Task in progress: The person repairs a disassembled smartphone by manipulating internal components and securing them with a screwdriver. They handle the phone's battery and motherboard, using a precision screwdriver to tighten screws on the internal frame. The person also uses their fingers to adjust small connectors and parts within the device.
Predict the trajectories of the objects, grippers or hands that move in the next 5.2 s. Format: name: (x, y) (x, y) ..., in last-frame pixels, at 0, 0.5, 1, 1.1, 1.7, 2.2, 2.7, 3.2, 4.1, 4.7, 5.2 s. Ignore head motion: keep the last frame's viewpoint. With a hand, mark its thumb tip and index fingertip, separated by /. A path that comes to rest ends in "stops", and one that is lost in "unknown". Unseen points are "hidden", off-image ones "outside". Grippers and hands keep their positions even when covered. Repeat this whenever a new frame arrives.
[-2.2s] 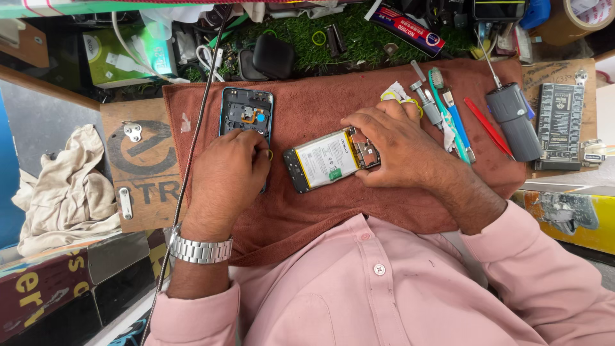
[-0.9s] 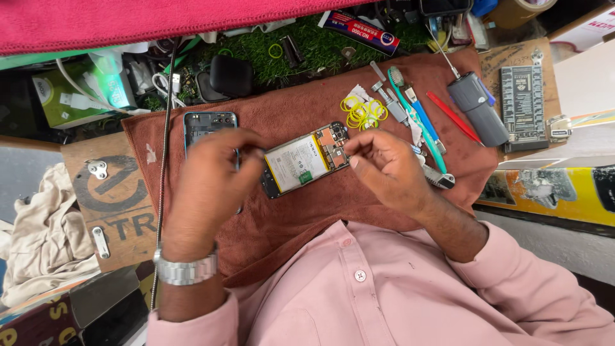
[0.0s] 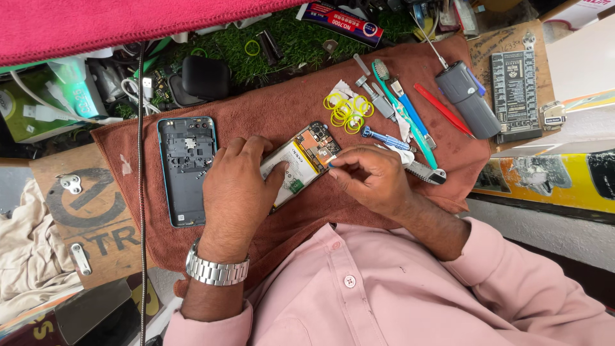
opened smartphone with exposed battery: (297, 166) (296, 166) (294, 167) (294, 167) (294, 170) (295, 170) (281, 172) (273, 175) (299, 168) (307, 171) (298, 175)
black motherboard cover with fingerprint sensor: (189, 151) (189, 151) (189, 151) (189, 151) (189, 151) (189, 151) (189, 151) (185, 151) (326, 171) (331, 144) (322, 149)
left hand: (283, 168)/(267, 151) (290, 135)/(288, 133) (296, 133)/(291, 131) (300, 135)/(292, 134) (298, 137)/(293, 136) (299, 137)/(294, 136) (251, 125)/(249, 121) (170, 177)/(161, 139) (303, 171)/(303, 169) (300, 156)/(309, 142) (298, 153)/(303, 145)
right hand: (335, 172)/(337, 162) (320, 158)/(323, 154) (315, 157)/(316, 152) (313, 157)/(314, 152) (316, 158)/(315, 150) (316, 157)/(315, 153) (313, 159)/(310, 154) (310, 157)/(308, 151) (345, 170)/(340, 143) (354, 149)/(354, 126) (336, 167)/(328, 147)

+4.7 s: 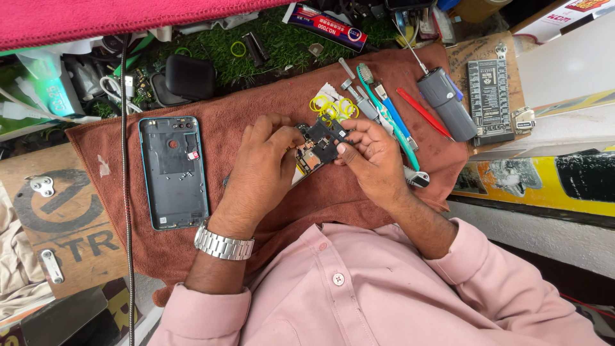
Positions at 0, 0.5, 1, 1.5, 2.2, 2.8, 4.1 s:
opened smartphone with exposed battery: (297, 168) (288, 172) (288, 172) (284, 171) (284, 162) (292, 166) (319, 154)
black motherboard cover with fingerprint sensor: (320, 143) (311, 147) (307, 148) (305, 148) (305, 146) (308, 149) (322, 140)
left hand: (290, 153)/(299, 139) (289, 150)/(293, 142) (284, 146)/(290, 134) (275, 146)/(278, 121) (304, 163)/(294, 136) (307, 172)/(296, 137) (347, 164)/(298, 114)
right hand: (342, 147)/(343, 125) (325, 165)/(317, 145) (320, 167)/(311, 147) (323, 169)/(312, 147) (323, 164)/(312, 147) (330, 157)/(321, 139) (357, 140)/(342, 147)

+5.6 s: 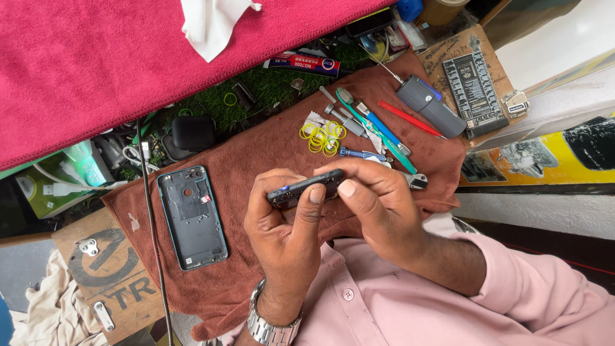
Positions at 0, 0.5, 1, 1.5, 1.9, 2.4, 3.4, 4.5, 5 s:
opened smartphone with exposed battery: (306, 192) (320, 188) (327, 189) (313, 192) (309, 193) (308, 185) (304, 192) stops
black motherboard cover with fingerprint sensor: (307, 190) (320, 178) (328, 177) (312, 167) (305, 164) (306, 154) (306, 159) (311, 161) (310, 162)
left hand: (318, 189)/(302, 188) (304, 191)/(307, 160) (314, 186)/(320, 172) (286, 173)/(295, 157) (281, 171)/(290, 156) (304, 174)/(298, 157) (295, 176)/(296, 161) (300, 177)/(298, 161) (300, 181)/(298, 163)
right hand: (345, 185)/(321, 175) (345, 175)/(334, 153) (344, 174)/(340, 161) (341, 167)/(324, 141) (338, 169)/(320, 159) (335, 160)/(321, 141) (314, 184)/(309, 161) (316, 178)/(317, 172) (321, 183)/(314, 177)

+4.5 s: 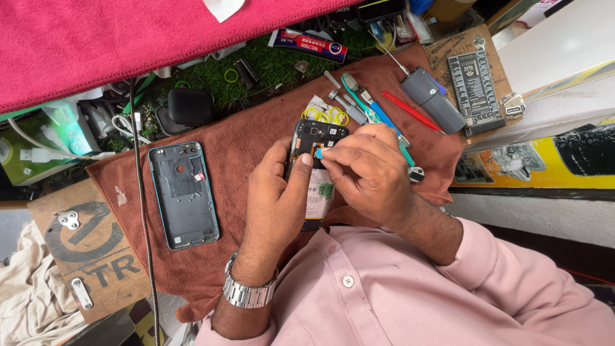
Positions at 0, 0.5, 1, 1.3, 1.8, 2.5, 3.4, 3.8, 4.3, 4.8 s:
opened smartphone with exposed battery: (315, 175) (315, 174) (313, 178) (314, 179) (317, 178) (316, 179) (322, 181) (328, 181) stops
black motherboard cover with fingerprint sensor: (320, 141) (319, 143) (320, 147) (319, 148) (327, 150) (325, 150) (327, 147) (335, 149) (329, 148) (330, 144)
left hand: (307, 157)/(305, 142) (308, 161)/(305, 144) (317, 170)/(309, 147) (317, 170)/(311, 150) (323, 172)/(315, 152) (320, 171)/(313, 150) (320, 164)/(316, 149) (327, 167)/(320, 148) (328, 163)/(321, 146) (319, 168)/(319, 141)
right hand: (323, 160)/(326, 152) (328, 165)/(322, 158) (334, 170)/(326, 160) (336, 173)/(324, 161) (335, 169)/(351, 150) (342, 173)/(328, 164) (337, 158)/(331, 148) (345, 161)/(342, 148) (340, 166)/(333, 144) (339, 158)/(350, 121)

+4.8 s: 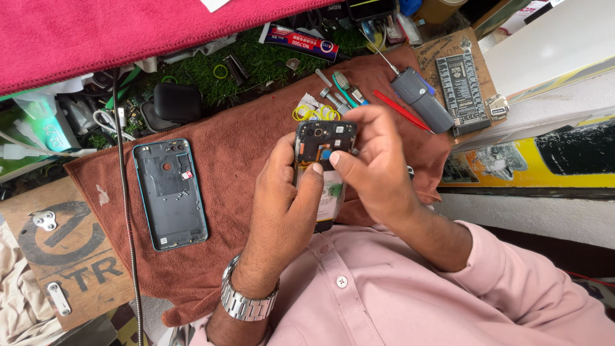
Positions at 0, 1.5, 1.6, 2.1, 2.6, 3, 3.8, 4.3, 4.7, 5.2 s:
left hand: (315, 166)/(314, 138) (317, 168)/(317, 139) (317, 168)/(317, 139) (321, 168)/(318, 139) (319, 168)/(319, 139) (320, 169)/(318, 137) (327, 176)/(325, 138) (325, 165)/(323, 145) (328, 170)/(324, 147) (310, 165)/(300, 144)
right hand: (334, 157)/(345, 119) (328, 161)/(337, 157) (328, 161)/(336, 157) (329, 161)/(340, 154) (331, 162)/(337, 157) (333, 161)/(339, 150) (343, 162)/(365, 125) (356, 156)/(344, 133) (346, 159)/(339, 137) (344, 152)/(336, 123)

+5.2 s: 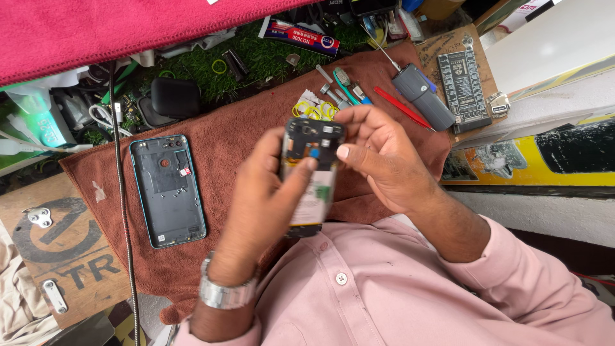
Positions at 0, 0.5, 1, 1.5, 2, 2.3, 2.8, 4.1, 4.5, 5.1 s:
opened smartphone with exposed battery: (310, 178) (272, 188) (262, 186) (262, 186) (262, 186) (262, 186) (262, 186) (262, 186) (275, 175) (278, 173)
black motherboard cover with fingerprint sensor: (313, 142) (293, 165) (288, 164) (288, 164) (288, 164) (288, 164) (288, 164) (288, 164) (292, 157) (294, 157)
silver precision screwdriver: (339, 102) (339, 102) (339, 102) (339, 102) (339, 102) (337, 102) (363, 97) (358, 128) (340, 150) (337, 149)
left hand: (309, 164)/(299, 142) (284, 177)/(287, 149) (176, 166)/(170, 156) (157, 201)/(149, 188) (174, 178)/(169, 171) (175, 172)/(169, 169) (161, 164)/(157, 169) (205, 152)/(197, 159) (289, 166)/(285, 163) (292, 174)/(289, 170)
right hand: (344, 150)/(336, 121) (356, 148)/(355, 132) (347, 155)/(342, 144) (383, 122)/(389, 118) (369, 119)/(365, 108) (337, 116)/(349, 102) (364, 99)/(366, 98) (355, 137)/(382, 85) (340, 154)/(359, 123) (338, 154)/(354, 128)

